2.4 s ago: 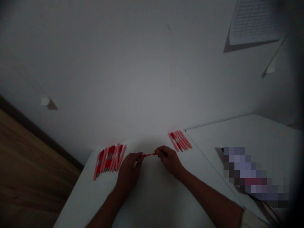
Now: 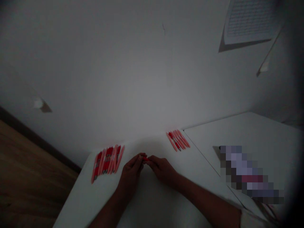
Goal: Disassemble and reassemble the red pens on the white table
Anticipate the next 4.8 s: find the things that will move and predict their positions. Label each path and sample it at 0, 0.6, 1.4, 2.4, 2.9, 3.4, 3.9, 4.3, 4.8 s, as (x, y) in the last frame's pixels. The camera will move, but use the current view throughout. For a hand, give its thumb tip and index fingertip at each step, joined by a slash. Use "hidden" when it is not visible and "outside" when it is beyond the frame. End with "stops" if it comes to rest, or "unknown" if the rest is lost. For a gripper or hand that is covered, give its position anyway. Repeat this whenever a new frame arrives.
left hand: (142, 157)/(145, 155) (143, 157)/(145, 153) (144, 159)/(146, 158) (143, 163)/(142, 172) (143, 163)/(141, 172) (143, 161)/(141, 172) (144, 165)/(143, 169) (143, 163)/(143, 168) (143, 165)/(144, 163)
right hand: (148, 162)/(145, 164) (149, 161)/(146, 164) (151, 163)/(149, 163) (151, 168)/(151, 167) stops

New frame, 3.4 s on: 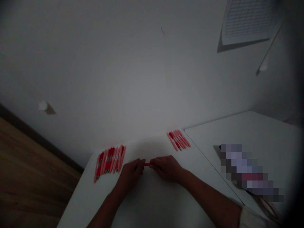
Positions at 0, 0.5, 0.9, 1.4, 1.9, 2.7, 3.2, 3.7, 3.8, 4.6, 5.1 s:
red pen barrel: (151, 165) (151, 165) (151, 164) (151, 163) (151, 164) (152, 163) (152, 160) (152, 161) (152, 160) (154, 155) (153, 156)
silver pen tip cone: (143, 165) hidden hidden hidden hidden hidden (143, 160) (142, 159) (141, 159) (135, 161) hidden
small pen spring: hidden hidden hidden hidden hidden hidden hidden hidden (144, 159) (147, 152) (146, 153)
red pen grip sleeve: (147, 164) (148, 164) (148, 164) (149, 162) (148, 163) (148, 162) (148, 160) (148, 160) (149, 159) (151, 153) (150, 154)
left hand: (144, 161)/(143, 171) (145, 164)/(145, 168) (145, 162)/(144, 167) (144, 164)/(145, 163) (143, 164)/(147, 163) (143, 162)/(145, 162) (143, 159)/(143, 163) (142, 159)/(142, 159) (141, 160)/(142, 158) (136, 161)/(138, 159) (137, 163)/(140, 158)
right hand: (152, 167)/(152, 166) (152, 167)/(152, 167) (152, 167)/(152, 166) (152, 165)/(152, 166) (152, 166)/(152, 166) (152, 165)/(153, 166) (153, 163)/(154, 164) (152, 163)/(153, 164) (152, 163)/(153, 163) (154, 157)/(153, 157) (153, 158)/(152, 158)

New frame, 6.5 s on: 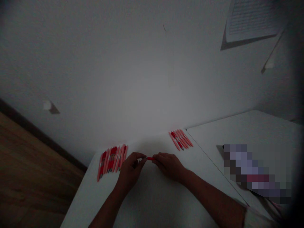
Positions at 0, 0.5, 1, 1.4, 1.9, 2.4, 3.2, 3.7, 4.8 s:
small pen spring: (145, 156) (144, 157) (140, 156) (136, 156) (137, 161) (137, 163) hidden hidden (137, 163)
red ink refill: hidden (146, 158) (145, 157) (147, 156) (147, 156) (147, 156) (146, 158) (147, 159) (135, 151)
left hand: (145, 160)/(145, 158) (143, 158)/(143, 157) (139, 156)/(139, 156) (134, 157)/(135, 156) (135, 162)/(137, 161) (135, 161)/(137, 161) (142, 161)/(144, 154) (143, 161)/(145, 160) (126, 152)/(127, 152)

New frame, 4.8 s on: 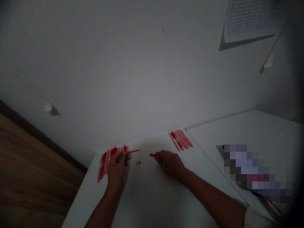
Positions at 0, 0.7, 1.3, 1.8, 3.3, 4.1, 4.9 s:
red pen barrel: (156, 156) (156, 157) (155, 158) (153, 163) (155, 162) (158, 159) (158, 159)
red ink refill: (134, 151) (140, 155) stops
red pen grip sleeve: (152, 155) (152, 156) (151, 156) (150, 163) (150, 161) (143, 160) (146, 158)
left hand: (126, 153)/(127, 153) (132, 160)/(134, 160) (133, 160)/(134, 157) (148, 165)/(149, 156) (148, 162)/(148, 161) (142, 161)/(144, 153) (146, 163)/(148, 161)
right hand: (157, 158)/(155, 157) (156, 159)/(155, 158) (156, 159)/(155, 158) (154, 165)/(153, 163) (153, 164)/(160, 165) (154, 159)/(160, 161) (154, 158)/(160, 161)

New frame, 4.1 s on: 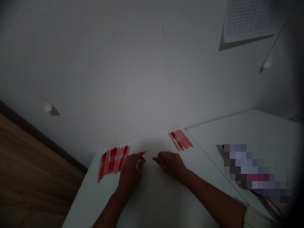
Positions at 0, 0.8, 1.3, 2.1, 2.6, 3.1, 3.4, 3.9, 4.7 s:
red pen barrel: (158, 159) (158, 158) (158, 159) (155, 161) (155, 166) stops
left hand: (142, 161)/(145, 153) (146, 162)/(148, 160) (147, 163)/(149, 162) (149, 162)/(151, 160) (149, 168)/(149, 171) (148, 165)/(146, 174) (149, 165)/(147, 169) (148, 164)/(146, 171) (147, 163)/(146, 173)
right hand: (155, 159)/(161, 161) (155, 158)/(160, 161) (155, 159)/(160, 160) (154, 165)/(153, 162) (155, 169)/(155, 168) (154, 168)/(156, 167) (154, 169)/(155, 167) stops

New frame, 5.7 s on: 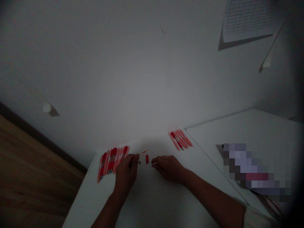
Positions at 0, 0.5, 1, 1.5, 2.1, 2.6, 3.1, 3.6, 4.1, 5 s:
red pen barrel: (154, 163) (155, 161) (155, 162) (155, 162) (157, 166) (158, 153) (155, 153) (157, 151) (158, 150) (159, 148)
left hand: (138, 157)/(139, 161) (143, 163)/(142, 164) (144, 165)/(145, 164) (146, 166)/(145, 164) (156, 170)/(158, 165) (149, 161)/(148, 159) (150, 160)/(150, 158) (147, 160)/(150, 158) (150, 160)/(150, 161) (152, 162)/(151, 166)
right hand: (154, 166)/(152, 164) (154, 164)/(152, 162) (154, 164)/(152, 163) (154, 164)/(152, 162) (156, 170)/(149, 154) (159, 149)/(156, 146) (153, 155)/(153, 149) (155, 153)/(154, 152) (156, 151)/(155, 152) (158, 149)/(156, 148)

